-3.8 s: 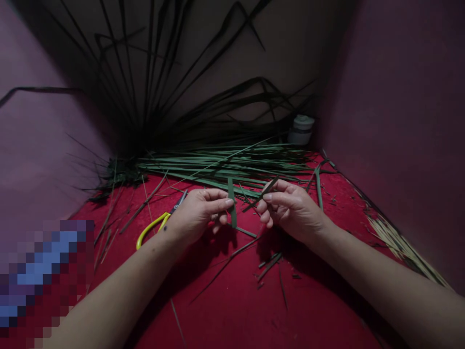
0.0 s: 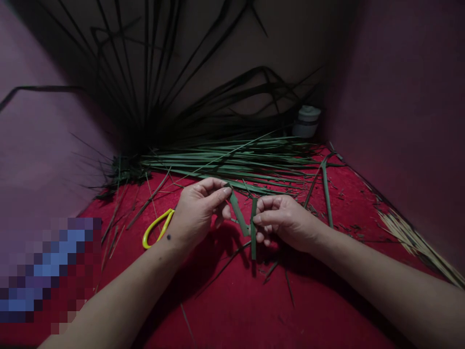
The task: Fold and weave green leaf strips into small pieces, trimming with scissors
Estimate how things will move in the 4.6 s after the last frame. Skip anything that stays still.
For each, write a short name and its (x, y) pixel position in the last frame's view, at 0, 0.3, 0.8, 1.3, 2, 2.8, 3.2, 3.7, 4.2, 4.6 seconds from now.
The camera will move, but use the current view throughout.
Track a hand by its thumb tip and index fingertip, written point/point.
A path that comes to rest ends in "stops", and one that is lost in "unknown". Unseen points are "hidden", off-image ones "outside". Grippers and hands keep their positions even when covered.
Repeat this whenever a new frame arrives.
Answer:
short green leaf strip: (238, 210) (237, 210) (243, 221) (247, 217) (245, 210) (248, 205) (246, 209) (244, 212) (244, 211) (247, 208)
short green leaf strip: (254, 229) (256, 205) (253, 209) (252, 199) (247, 214) (249, 209) (248, 212) (246, 215) (246, 214) (248, 211)
left hand: (233, 188)/(231, 191) (232, 189)/(230, 191) (235, 198)/(235, 199) (238, 192)/(244, 188) (244, 198)/(241, 198) (252, 203)/(251, 212) (249, 199)/(242, 213) (240, 192)/(234, 208) (242, 193)/(234, 208) (245, 196)/(237, 206)
right hand: (254, 221)/(259, 218) (256, 212)/(258, 210) (263, 216)/(252, 220) (256, 206)/(260, 202) (247, 218)/(244, 225) (244, 211)/(237, 222) (244, 212)/(236, 227) (249, 207)/(245, 215) (246, 222)/(249, 223) (249, 219)/(252, 219)

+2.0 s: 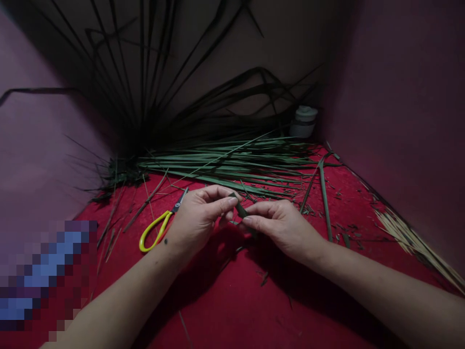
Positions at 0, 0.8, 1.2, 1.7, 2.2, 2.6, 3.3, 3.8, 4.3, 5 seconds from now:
short green leaf strip: (242, 211) (244, 206) (243, 210) (241, 214) (241, 212) (244, 210) (256, 215) (252, 208) (254, 207) (258, 217)
short green leaf strip: (244, 215) (246, 210) (245, 213) (242, 217) (243, 215) (245, 213) (256, 215) (252, 208) (254, 207) (258, 217)
left hand: (241, 199)/(238, 199) (249, 204)/(248, 213) (245, 200)/(239, 214) (236, 193)/(231, 209) (239, 194)/(231, 209) (242, 197)/(234, 207) (253, 230)/(262, 229) (251, 216)/(251, 228) (253, 223)/(260, 228) (252, 241)/(271, 237)
right hand: (244, 220)/(241, 226) (241, 213)/(234, 224) (241, 213)/(233, 228) (246, 208)/(242, 217) (243, 224)/(246, 225) (246, 221)/(249, 220) (252, 208)/(253, 214) (255, 213)/(253, 221) (255, 206)/(256, 214) (257, 208)/(261, 209)

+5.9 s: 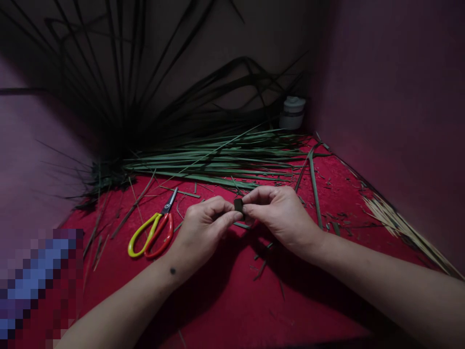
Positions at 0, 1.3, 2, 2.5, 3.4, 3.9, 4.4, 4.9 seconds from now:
left hand: (240, 214)/(237, 225) (241, 214)/(232, 229) (244, 212)/(244, 213) (240, 211)/(239, 218) (240, 207)/(236, 216) (237, 212)/(234, 218) (238, 212)/(234, 218) (237, 214)/(238, 221)
right hand: (243, 209)/(240, 206) (238, 214)/(235, 214) (241, 199)/(243, 203) (241, 202)/(239, 201) (247, 193)/(248, 194) (238, 211)/(240, 206) (237, 212)/(244, 214) (238, 220)/(242, 226)

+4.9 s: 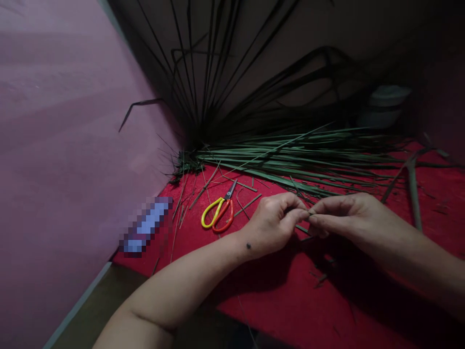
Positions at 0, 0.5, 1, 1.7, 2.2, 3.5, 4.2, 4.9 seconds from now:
short green leaf strip: (310, 213) (309, 213) (309, 210) (313, 216) (320, 231) (339, 209) (316, 224) (294, 223)
short green leaf strip: (310, 213) (309, 213) (309, 210) (313, 216) (320, 231) (339, 209) (316, 224) (294, 223)
yellow and red scissors: (221, 208) (221, 208) (221, 208) (221, 208) (221, 208) hidden (270, 260) (258, 265)
left hand: (308, 212)/(308, 219) (309, 209)/(306, 214) (312, 208)/(306, 214) (312, 204)/(301, 212) (315, 212)/(306, 219) unknown
right hand: (308, 217)/(310, 225) (312, 215)/(311, 224) (311, 210)/(309, 219) (315, 217)/(313, 218) (310, 219)/(309, 223) (335, 199)/(337, 208) (314, 231)/(317, 217) (296, 226)/(301, 227)

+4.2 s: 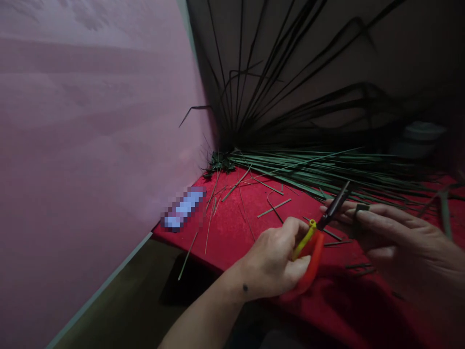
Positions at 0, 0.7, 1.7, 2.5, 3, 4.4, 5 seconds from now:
short green leaf strip: (360, 211) (340, 209) (348, 223) (344, 223) (335, 222) (358, 211) (346, 205)
short green leaf strip: (360, 211) (340, 209) (348, 223) (344, 223) (335, 222) (358, 211) (346, 205)
yellow and red scissors: (314, 238) (300, 244) (298, 243) (295, 242) (289, 242) (256, 196) (256, 196)
left hand: (311, 259)/(314, 240) (290, 264)/(292, 248) (288, 254)/(294, 250) (289, 254)/(300, 248) (287, 253)/(301, 256) (347, 200)/(347, 205) (341, 195)/(334, 201)
right hand: (359, 215)/(360, 208) (343, 211)/(346, 212) (350, 218)/(347, 222) (346, 220)/(343, 223) (334, 219)/(328, 220) (351, 205)/(352, 212) (350, 208)/(350, 215)

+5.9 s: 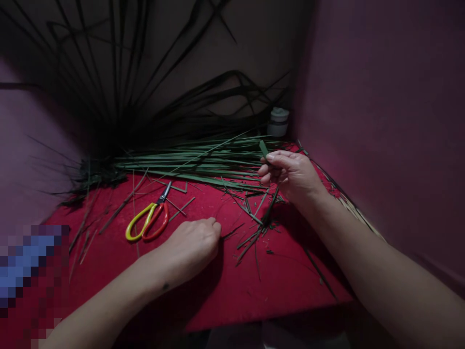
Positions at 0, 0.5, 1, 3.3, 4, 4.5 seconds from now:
short green leaf strip: (264, 151) (281, 143) (272, 149) (251, 176) (236, 196) (224, 190)
short green leaf strip: (264, 151) (281, 143) (272, 149) (251, 176) (236, 196) hidden
thin leaf scraps: (248, 244) (248, 244) (253, 236) hidden hidden hidden
left hand: (212, 238)/(214, 242) (231, 235)/(230, 239) (237, 240)/(238, 239) unknown
right hand: (267, 158)/(265, 162) (282, 150)/(280, 152) (277, 156)/(274, 158) (253, 181)/(255, 185) (243, 198)/(244, 204) (253, 172)/(251, 175)

